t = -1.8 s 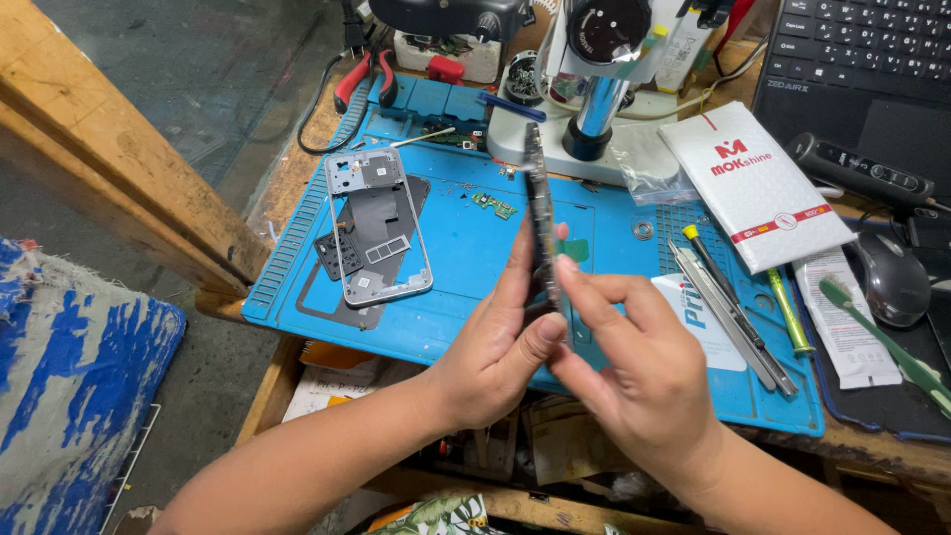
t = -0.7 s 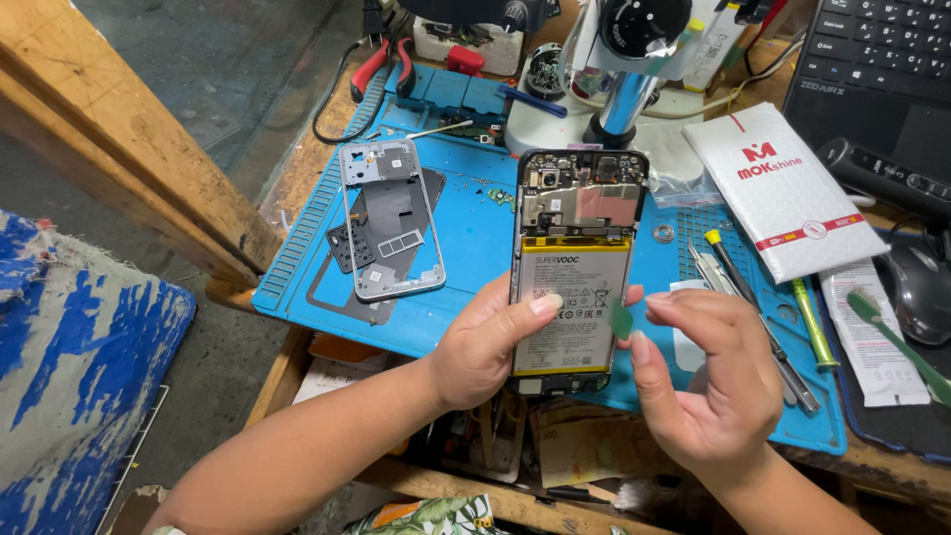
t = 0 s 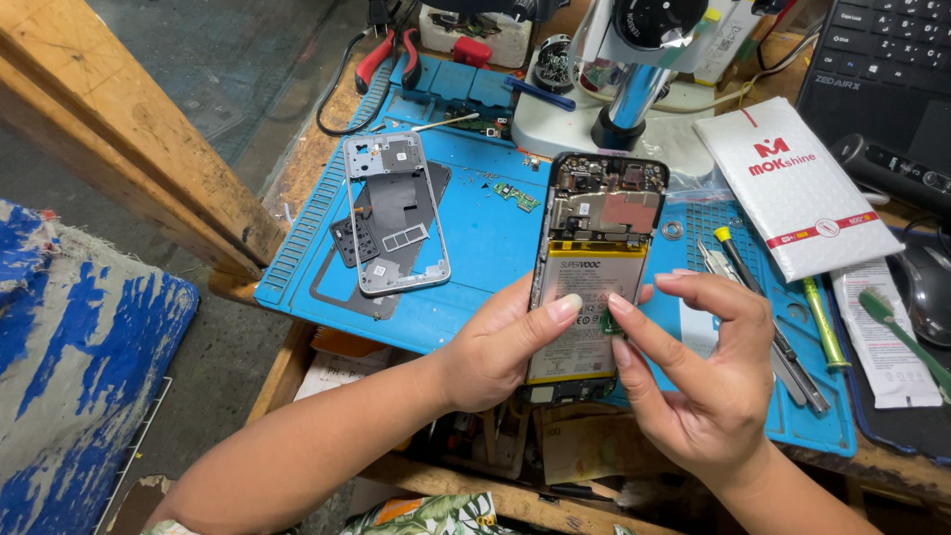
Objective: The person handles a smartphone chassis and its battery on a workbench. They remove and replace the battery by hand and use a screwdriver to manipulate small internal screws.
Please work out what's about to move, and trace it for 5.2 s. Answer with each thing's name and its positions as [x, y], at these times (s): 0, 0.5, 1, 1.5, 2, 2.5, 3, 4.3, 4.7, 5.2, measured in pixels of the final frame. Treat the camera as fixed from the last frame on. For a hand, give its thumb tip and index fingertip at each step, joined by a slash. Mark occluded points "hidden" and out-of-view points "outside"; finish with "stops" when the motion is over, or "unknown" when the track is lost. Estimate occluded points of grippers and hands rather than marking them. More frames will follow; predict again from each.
black OPPO smartphone with exposed battery: [590, 278] [606, 290] [607, 291] [606, 294] [609, 297] [614, 300] [619, 307] [636, 332] [631, 324] [616, 307]
left hand: [568, 303]/[620, 280] [578, 323]/[630, 294] [570, 321]/[621, 296] [566, 324]/[616, 304] [568, 323]/[621, 307] [572, 332]/[630, 309] [575, 338]/[631, 317] [584, 372]/[640, 350] [580, 363]/[637, 337] [576, 329]/[634, 311]
right hand: [620, 345]/[618, 303] [613, 351]/[616, 301] [614, 358]/[628, 308] [618, 363]/[634, 313] [625, 358]/[653, 307] [623, 357]/[660, 290] [664, 355]/[722, 263] [698, 350]/[695, 310] [685, 349]/[689, 290] [657, 352]/[711, 252]

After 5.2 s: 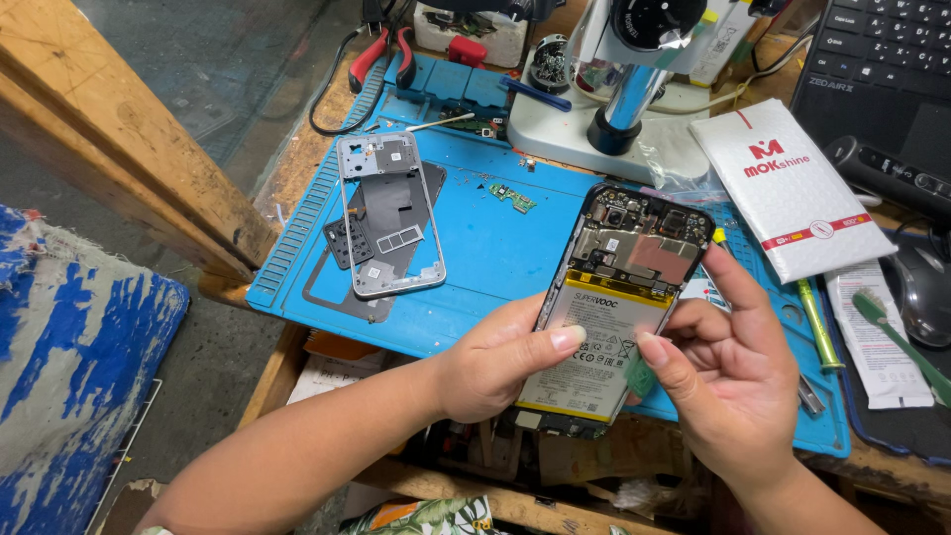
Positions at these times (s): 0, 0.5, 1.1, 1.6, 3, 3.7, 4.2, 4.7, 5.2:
black OPPO smartphone with exposed battery: [612, 308] [578, 279] [565, 270] [565, 268] [595, 259] [585, 263] [567, 254] stops
left hand: [571, 331]/[630, 311] [548, 284]/[613, 259] [535, 270]/[596, 243] [541, 284]/[591, 236] [582, 300]/[616, 280] [566, 281]/[602, 281] [550, 262]/[584, 254] stops
right hand: [653, 352]/[707, 251] [698, 306]/[705, 277] [649, 368]/[618, 316] [599, 390]/[636, 286] [653, 330]/[636, 284] [616, 355]/[596, 308] [633, 345]/[639, 266] [610, 496]/[562, 457] [599, 472]/[565, 450]

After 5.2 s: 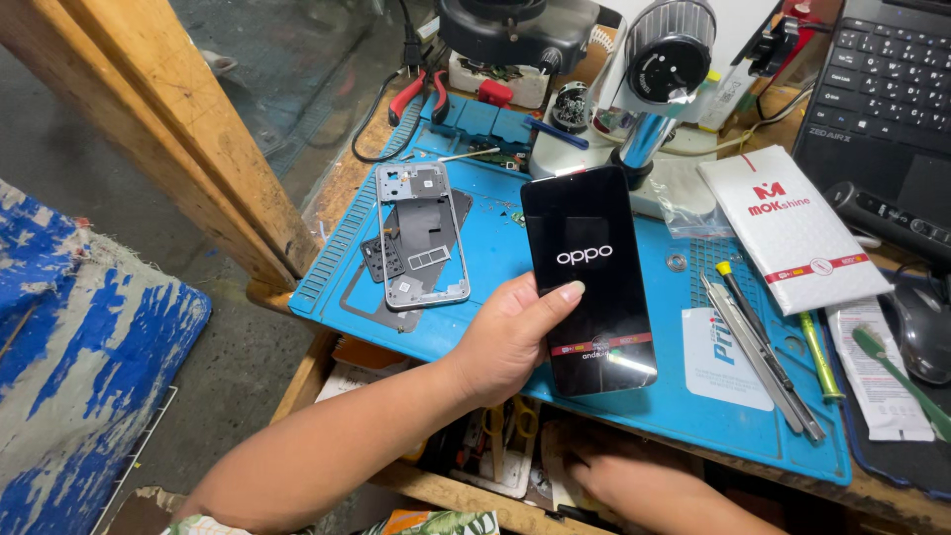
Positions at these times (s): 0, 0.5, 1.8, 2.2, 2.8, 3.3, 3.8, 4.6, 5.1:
black OPPO smartphone with exposed battery: [588, 281] [591, 282] [591, 282] [590, 281] [597, 292] [612, 307] stops
left hand: [574, 287]/[600, 281] [577, 287]/[601, 282] [585, 305]/[603, 281] [586, 309]/[601, 285] [595, 326]/[610, 304] [599, 346]/[621, 316] [600, 351]/[621, 327] stops
right hand: [606, 494]/[573, 472] [592, 506]/[585, 487] [668, 361]/[660, 333] [657, 367]/[653, 340] [650, 372]/[651, 338] [652, 376]/[649, 342] [655, 379]/[650, 344] [656, 379]/[652, 342] [658, 379]/[658, 342]

